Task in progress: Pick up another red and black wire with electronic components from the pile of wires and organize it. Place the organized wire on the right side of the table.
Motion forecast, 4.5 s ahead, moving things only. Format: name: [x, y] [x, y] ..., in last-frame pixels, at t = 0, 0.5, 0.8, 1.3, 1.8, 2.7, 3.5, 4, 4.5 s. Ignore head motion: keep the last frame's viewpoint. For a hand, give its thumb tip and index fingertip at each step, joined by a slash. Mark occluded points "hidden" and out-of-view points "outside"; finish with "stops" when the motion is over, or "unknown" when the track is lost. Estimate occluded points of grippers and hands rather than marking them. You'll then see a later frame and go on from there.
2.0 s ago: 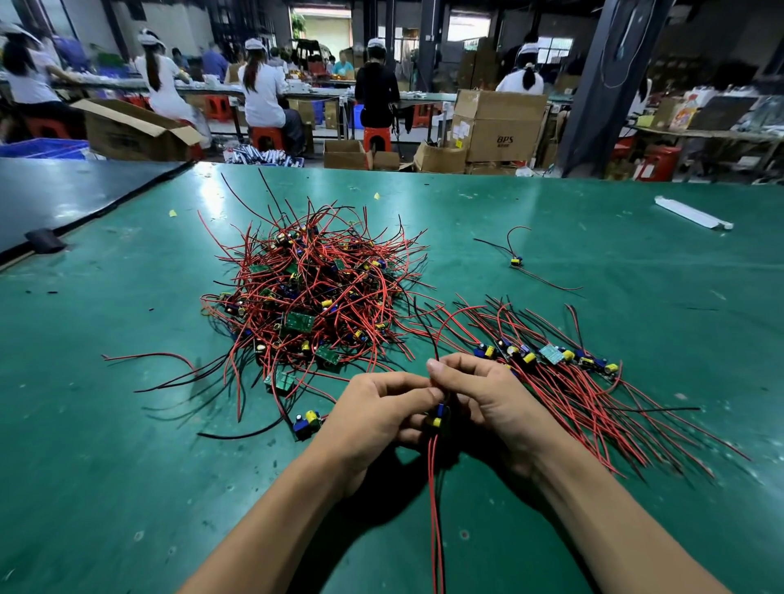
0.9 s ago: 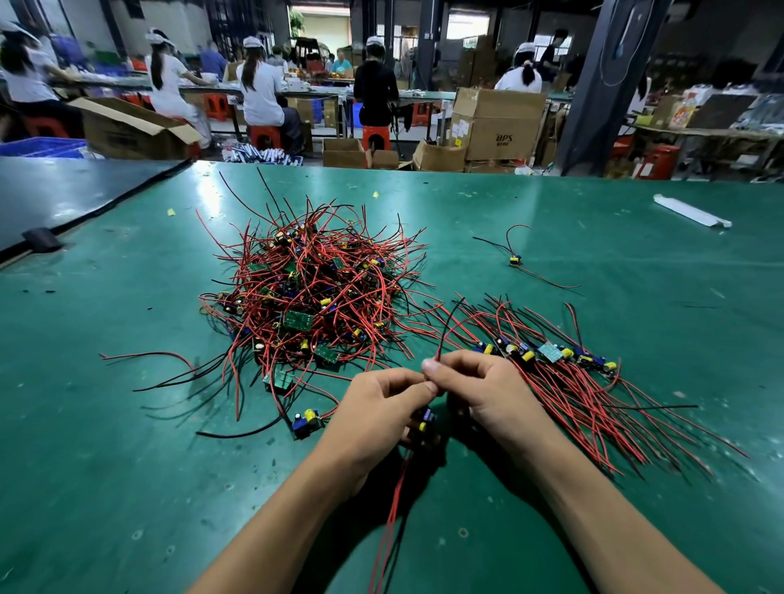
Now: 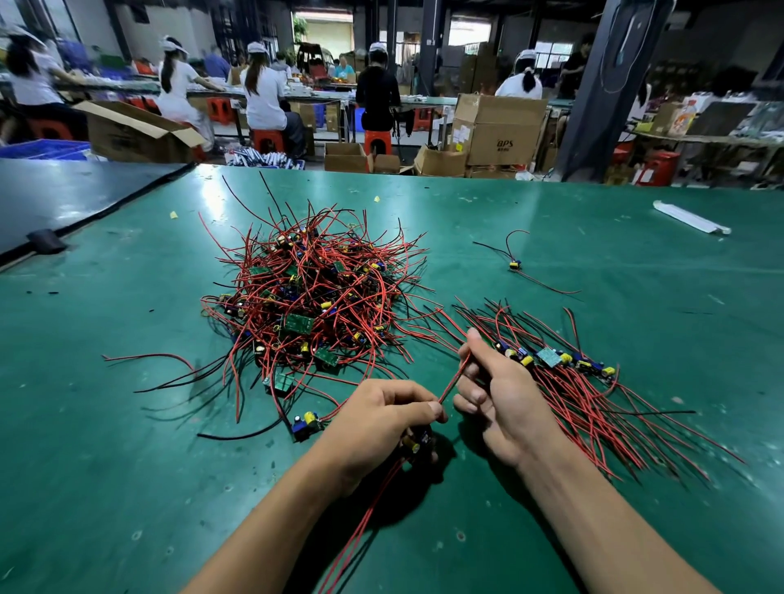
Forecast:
red and black wire with small circuit board: [416, 442] [413, 433] [416, 441] [417, 445] [408, 419] hidden hidden [501, 362] hidden
red and black wire with small circuit board: [305, 425] [305, 425] [305, 425] [305, 425] [305, 425] hidden [391, 387] [380, 395] [447, 348]
left hand: [438, 408]/[445, 419] [436, 398]/[442, 413] [446, 410]/[451, 425] [445, 413]/[451, 425] [423, 376]/[432, 390] [381, 383]/[377, 367] [417, 373]/[415, 369] [410, 359]/[411, 362] [420, 378]/[415, 399]
right hand: [467, 328]/[460, 354] [444, 343]/[440, 364] [474, 329]/[477, 348] [486, 330]/[497, 354] [492, 311]/[450, 342] [435, 377]/[435, 364] [437, 377]/[446, 340] [410, 416]/[391, 404] [455, 339]/[464, 334]

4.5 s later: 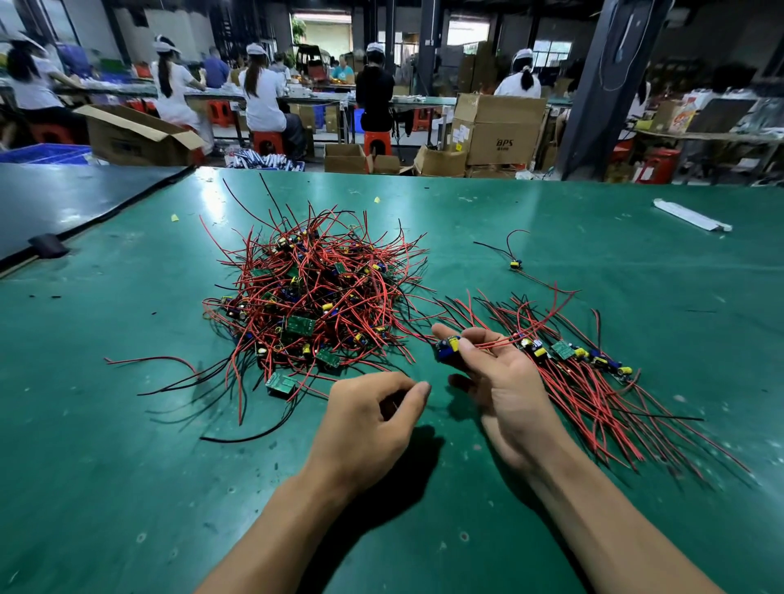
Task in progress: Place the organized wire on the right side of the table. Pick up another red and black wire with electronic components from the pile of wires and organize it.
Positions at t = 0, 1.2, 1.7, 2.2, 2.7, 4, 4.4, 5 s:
red and black wire with small circuit board: [448, 349] [425, 435] [427, 447] [414, 440] [419, 442] [388, 391] [412, 355] [434, 384]
left hand: [422, 379]/[418, 400] [440, 399]/[444, 406] [451, 416]/[459, 421] [435, 387]/[447, 402] [444, 395]/[456, 412] [369, 343]/[382, 346] [401, 377]/[403, 349] [446, 386]/[438, 377]
right hand: [456, 340]/[466, 334] [427, 350]/[420, 369] [468, 324]/[460, 352] [430, 382]/[419, 369] [465, 338]/[466, 342] [393, 420]/[386, 363] [428, 353]/[416, 343] [436, 353]/[418, 358]

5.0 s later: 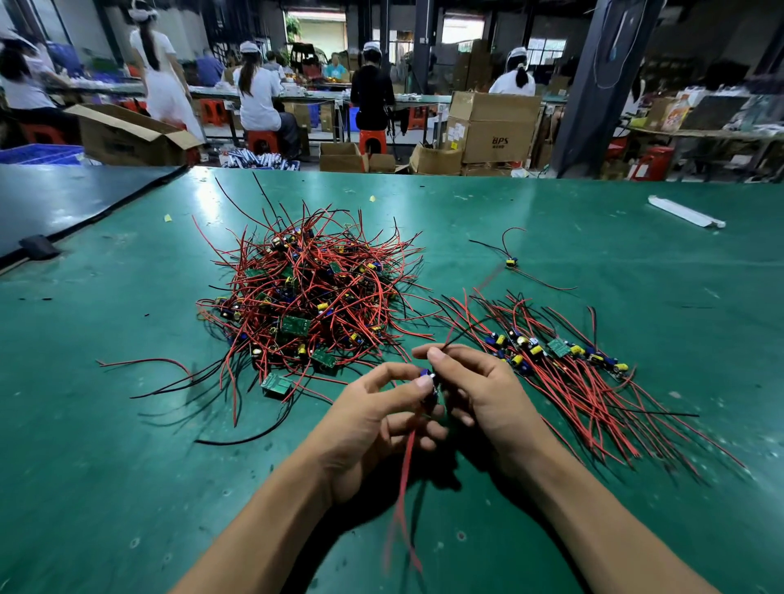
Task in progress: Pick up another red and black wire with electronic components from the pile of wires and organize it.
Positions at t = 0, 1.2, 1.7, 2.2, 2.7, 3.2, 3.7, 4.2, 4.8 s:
red and black wire with small circuit board: [429, 383] [422, 428] [408, 427] [413, 441] [411, 421] [409, 431] [409, 433] [400, 428] [402, 434]
left hand: [441, 386]/[433, 377] [439, 399]/[448, 417] [435, 395]/[444, 406] [442, 408]/[447, 421] [424, 387]/[433, 403] [432, 397]/[437, 416] [432, 404]/[435, 419] [425, 397]/[428, 413] [426, 404]/[430, 419]
right hand: [431, 352]/[414, 358] [432, 351]/[444, 385] [437, 376]/[428, 374] [464, 333]/[475, 360] [421, 366]/[418, 379] [455, 333]/[453, 367] [465, 333]/[467, 361] [473, 326]/[482, 352] [483, 327]/[487, 366]

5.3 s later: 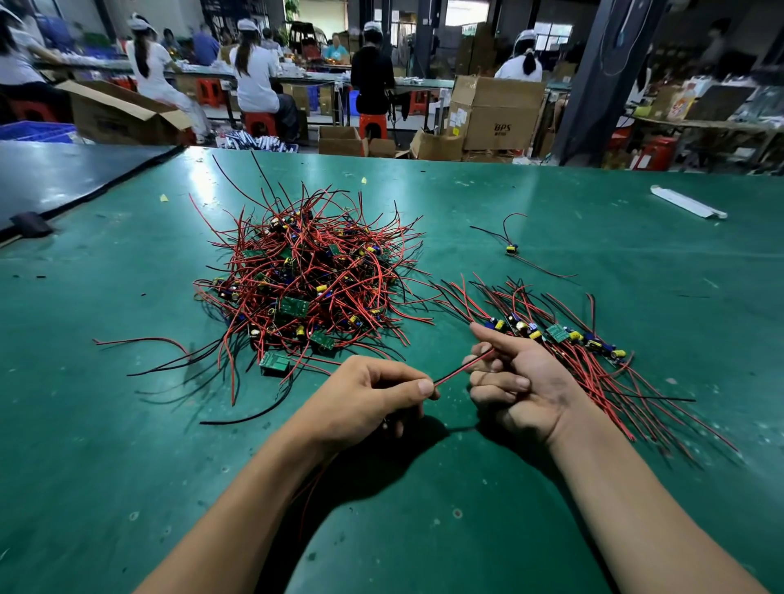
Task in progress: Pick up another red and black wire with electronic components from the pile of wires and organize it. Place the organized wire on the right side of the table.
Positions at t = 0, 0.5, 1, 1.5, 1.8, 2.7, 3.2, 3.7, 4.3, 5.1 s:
red and black wire with small circuit board: [402, 416] [383, 380] [407, 362] [496, 336] [494, 324] stops
red and black wire with small circuit board: [323, 340] [323, 340] [323, 340] [323, 340] [327, 346] [405, 354] [425, 379] [452, 365] [421, 398] [425, 411]
left hand: [430, 385]/[435, 398] [384, 326]/[407, 350] [350, 303]/[397, 312] [373, 347]/[371, 337] [341, 356]/[325, 317] [415, 351]/[408, 341] [432, 353]/[437, 366] [447, 361]/[464, 362] [425, 376]/[431, 383] [434, 375]/[443, 384]
right hand: [471, 325]/[489, 352] [490, 292]/[439, 336] [392, 375]/[400, 352] [469, 331]/[472, 320] [444, 359]/[448, 343] [420, 366]/[415, 357] [432, 335]/[414, 332] [435, 339]/[426, 346] [416, 351]/[419, 369] [438, 332]/[447, 353]

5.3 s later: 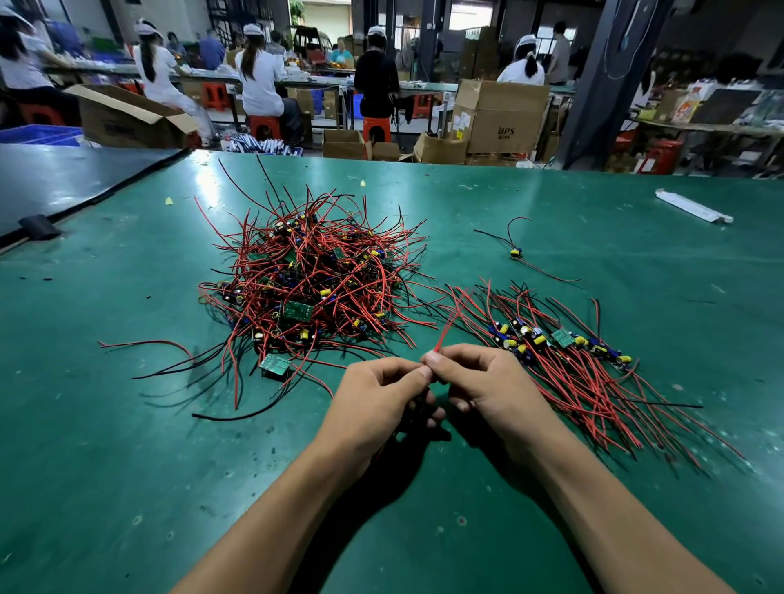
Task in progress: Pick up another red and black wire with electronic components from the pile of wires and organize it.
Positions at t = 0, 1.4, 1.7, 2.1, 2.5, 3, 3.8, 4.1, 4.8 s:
red and black wire with small circuit board: [416, 410] [417, 432] [422, 428] [398, 372] [400, 341] [409, 352] [428, 407] [422, 412] [419, 418]
left hand: [430, 373]/[435, 385] [447, 402]/[445, 410] [447, 397]/[447, 404] [388, 337]/[394, 336] [376, 321]/[374, 317] [413, 337]/[431, 364] [436, 384]/[445, 382] [436, 390]/[431, 398] [444, 381]/[444, 399]
right hand: [427, 354]/[428, 369] [489, 314]/[488, 327] [497, 303]/[485, 322] [413, 377]/[413, 377] [414, 334]/[415, 371] [427, 346]/[436, 368] [426, 354]/[436, 367] [425, 373]/[431, 377] [438, 348]/[440, 349]

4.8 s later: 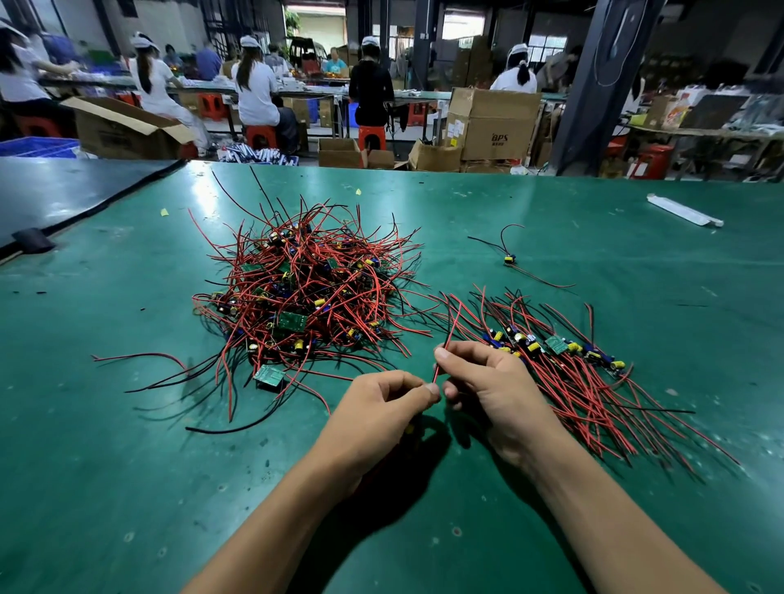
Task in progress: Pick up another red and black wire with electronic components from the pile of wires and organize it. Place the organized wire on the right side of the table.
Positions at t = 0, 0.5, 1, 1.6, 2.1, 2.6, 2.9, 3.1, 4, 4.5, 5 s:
red and black wire with small circuit board: [413, 427] [406, 432] [413, 432] [416, 419] [414, 374] [494, 345] hidden hidden hidden hidden hidden
red and black wire with small circuit board: [270, 376] [270, 376] [270, 376] [270, 376] [270, 376] [270, 376] [288, 372] [301, 369] [363, 356] [426, 366] [421, 399]
left hand: [438, 390]/[438, 408] [434, 395]/[438, 414] [444, 400]/[447, 417] [410, 342]/[439, 388] [353, 317]/[405, 327] [386, 359]/[393, 355] [327, 363]/[324, 341] [326, 379]/[321, 352] [380, 360]/[379, 317] [416, 356]/[408, 356] [432, 364]/[440, 391]
right hand: [432, 356]/[434, 358] [438, 354]/[444, 350] [474, 326]/[475, 335] [510, 301]/[469, 329] [394, 382]/[413, 368] [470, 342]/[474, 326] [420, 383]/[421, 380] [432, 375]/[434, 376] [415, 368]/[420, 350] [442, 336]/[431, 350] [424, 343]/[428, 378]

